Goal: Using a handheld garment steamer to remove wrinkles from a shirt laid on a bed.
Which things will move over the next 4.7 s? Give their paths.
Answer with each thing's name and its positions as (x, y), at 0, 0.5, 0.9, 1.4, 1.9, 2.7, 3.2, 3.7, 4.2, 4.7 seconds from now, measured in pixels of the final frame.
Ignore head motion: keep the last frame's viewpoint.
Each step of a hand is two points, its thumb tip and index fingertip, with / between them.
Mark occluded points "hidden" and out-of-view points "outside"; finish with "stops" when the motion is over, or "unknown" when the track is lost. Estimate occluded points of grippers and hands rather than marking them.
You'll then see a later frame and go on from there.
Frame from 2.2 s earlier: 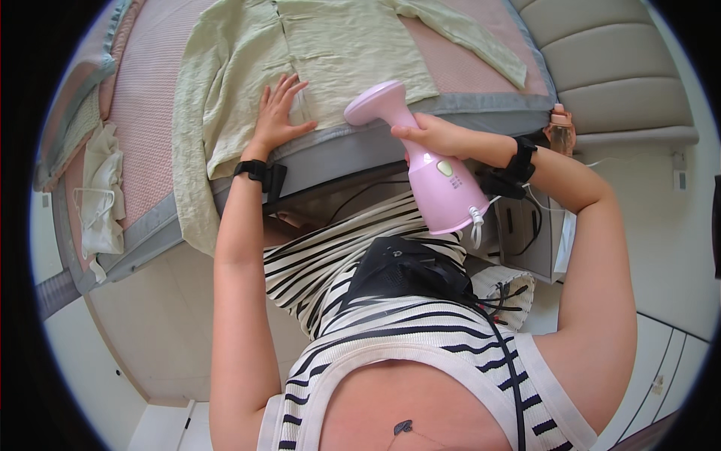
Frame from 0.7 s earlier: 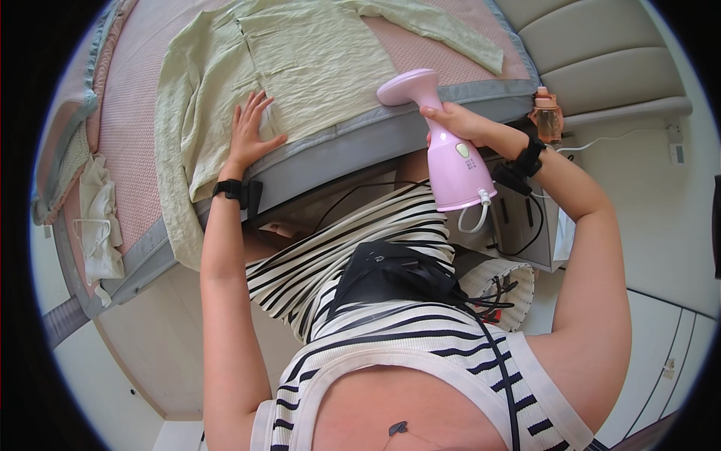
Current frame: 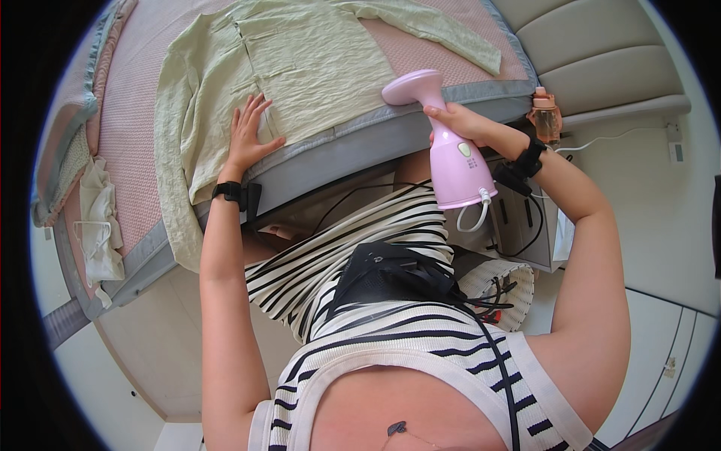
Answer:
pink handheld garment steamer: (448, 144) (453, 144) (475, 128) (521, 127) (513, 174) (530, 136) (520, 46) (509, 49) stops
right hand: (426, 108)/(429, 118) (430, 106)/(434, 120) (475, 94)/(463, 97) (517, 102)/(516, 89) (503, 159)/(517, 147) (519, 122)/(536, 109) (496, 35)/(500, 23) (473, 60)/(487, 53) (448, 41)/(454, 43) (390, 31)/(399, 28)

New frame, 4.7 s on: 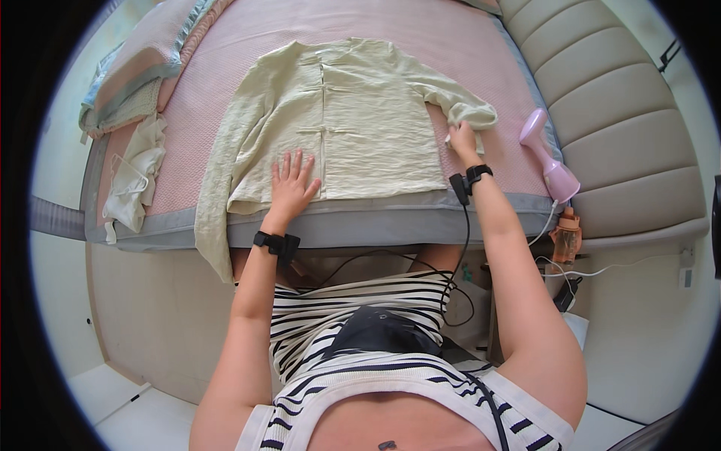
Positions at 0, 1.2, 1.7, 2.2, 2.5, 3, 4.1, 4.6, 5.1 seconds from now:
pink handheld garment steamer: (550, 165) (550, 165) (550, 165) (550, 165) (542, 163) (553, 160) (563, 264) (550, 390) (588, 411)
pale green long-sleeved shirt: (336, 122) (372, 137) (408, 151) (408, 147) (405, 146) (395, 142) (387, 149) (379, 165) (373, 194)
left hand: (316, 180)/(311, 157) (386, 197)/(375, 171) (415, 155)/(415, 134) (416, 150)/(411, 126) (394, 127)/(393, 105) (330, 98)/(325, 80) (346, 161)/(343, 129) (238, 172)/(228, 162) (218, 166)/(216, 161)
right hand: (448, 123)/(457, 122) (473, 151)/(479, 147) (507, 184)/(511, 180) (573, 114)/(580, 105) (535, 165)/(540, 155) (543, 156)/(551, 149) (570, 240)/(577, 228) (589, 357)/(611, 328) (622, 391)/(643, 366)

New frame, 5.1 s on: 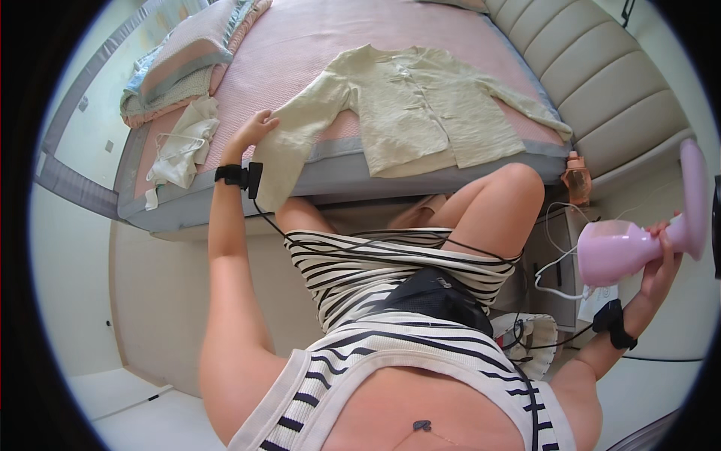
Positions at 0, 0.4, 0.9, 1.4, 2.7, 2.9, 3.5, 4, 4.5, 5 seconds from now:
pink handheld garment steamer: (642, 245) (611, 203) (561, 109) (572, 129) (525, 85) (555, 116) (560, 114) (482, 53) (509, 77) (558, 111)
pale green long-sleeved shirt: (419, 109) (422, 102) (417, 84) (436, 105) (423, 112) (428, 115) (427, 109) (416, 107) (420, 113) (427, 109)
left hand: (279, 120)/(274, 121) (267, 140)/(254, 130) (241, 186)/(251, 165) (227, 152)/(230, 139) (406, 105)/(414, 96) (425, 135)/(436, 122) (439, 125)/(438, 122) (379, 89)/(369, 73) (400, 102)/(409, 92) (403, 94)/(408, 93)
right hand: (663, 234)/(671, 211) (633, 188)/(633, 166) (580, 102)/(579, 85) (573, 105)/(565, 82) (550, 88)/(544, 70) (577, 120)/(571, 97) (579, 119)/(573, 98) (506, 68)/(499, 56) (531, 91)/(523, 76) (573, 125)/(569, 105)

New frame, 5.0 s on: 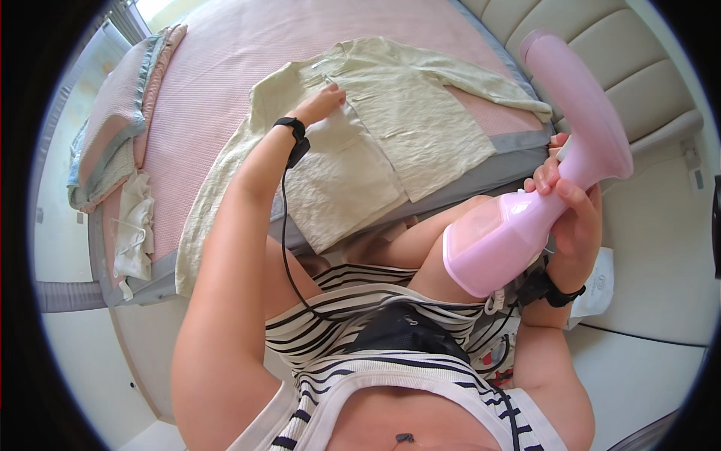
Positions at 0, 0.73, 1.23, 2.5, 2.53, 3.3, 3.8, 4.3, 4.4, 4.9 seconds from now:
pink handheld garment steamer: (541, 203) (527, 201) (373, 128) (366, 152) (367, 151) (387, 129) (397, 128) (391, 133) (385, 135) (361, 136)
pale green long-sleeved shirt: (363, 130) (360, 128) (332, 128) (337, 130) (335, 132) (349, 129) (350, 129) (340, 129) stops
left hand: (335, 110)/(340, 108) (375, 149)/(364, 141) (274, 94)/(256, 82) (271, 93)/(264, 83) (273, 95)/(265, 83) (323, 117)/(319, 97) (334, 109)/(332, 106) (296, 97)/(287, 78) (287, 101)/(277, 82) (297, 104)/(291, 86)
right hand: (564, 185)/(559, 136) (550, 175)/(541, 129) (373, 79)/(368, 58) (360, 104)/(354, 103) (359, 104)/(355, 103) (388, 85)/(385, 88) (401, 81)/(398, 83) (390, 87)/(387, 90) (384, 89)/(382, 91) (353, 98)/(354, 96)

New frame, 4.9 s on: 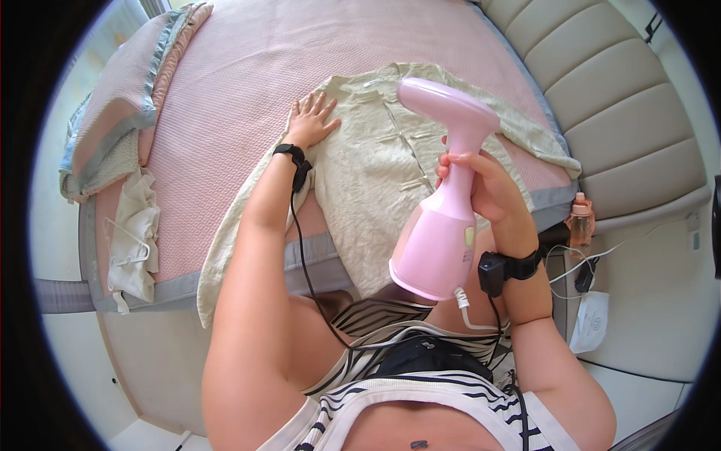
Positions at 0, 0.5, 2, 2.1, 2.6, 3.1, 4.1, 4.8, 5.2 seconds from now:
pink handheld garment steamer: (451, 197) (414, 191) (429, 208) (426, 215) (360, 130) (352, 128) (355, 134) stops
pale green long-sleeved shirt: (389, 158) (370, 160) (357, 156) (351, 168) (410, 174) (396, 173) (398, 191) stops
left hand: (340, 121)/(334, 99) (304, 94)/(296, 70) (247, 185)/(241, 180) (234, 192)/(229, 192) (297, 143)/(276, 152) (284, 160)/(275, 159) (284, 156)/(281, 142) (335, 188)/(314, 154) (319, 174)/(320, 154)
right hand: (452, 155)/(445, 149) (411, 135)/(406, 138) (440, 138)/(418, 134) (437, 138)/(405, 139) (339, 85)/(335, 94) (328, 98)/(328, 104) (335, 112)/(348, 95) (338, 115)/(361, 95) (338, 116)/(358, 100)

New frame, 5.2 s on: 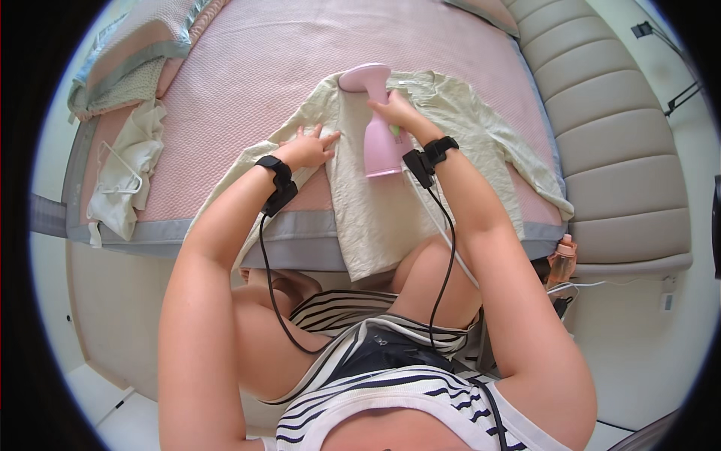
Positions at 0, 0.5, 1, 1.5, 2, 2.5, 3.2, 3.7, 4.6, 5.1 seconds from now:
pink handheld garment steamer: (381, 124) (370, 117) (373, 114) (372, 117) (375, 117) (368, 120) (379, 110) (424, 93) (434, 112) (417, 116)
pale green long-sleeved shirt: (408, 186) (409, 186) (409, 186) (409, 186) (409, 186) (409, 186) (407, 184) (410, 177) (396, 177) (396, 174)
left hand: (334, 153)/(339, 135) (334, 156)/(331, 116) (335, 163)/(329, 122) unknown
right hand: (367, 103)/(389, 94) (365, 92)/(377, 89) (369, 89)/(374, 85) (366, 92)/(371, 88) (370, 89)/(383, 89) (361, 95)/(376, 89) (375, 82)/(387, 81) (426, 65)/(436, 68) (438, 82)/(443, 81) (413, 86)/(421, 80)

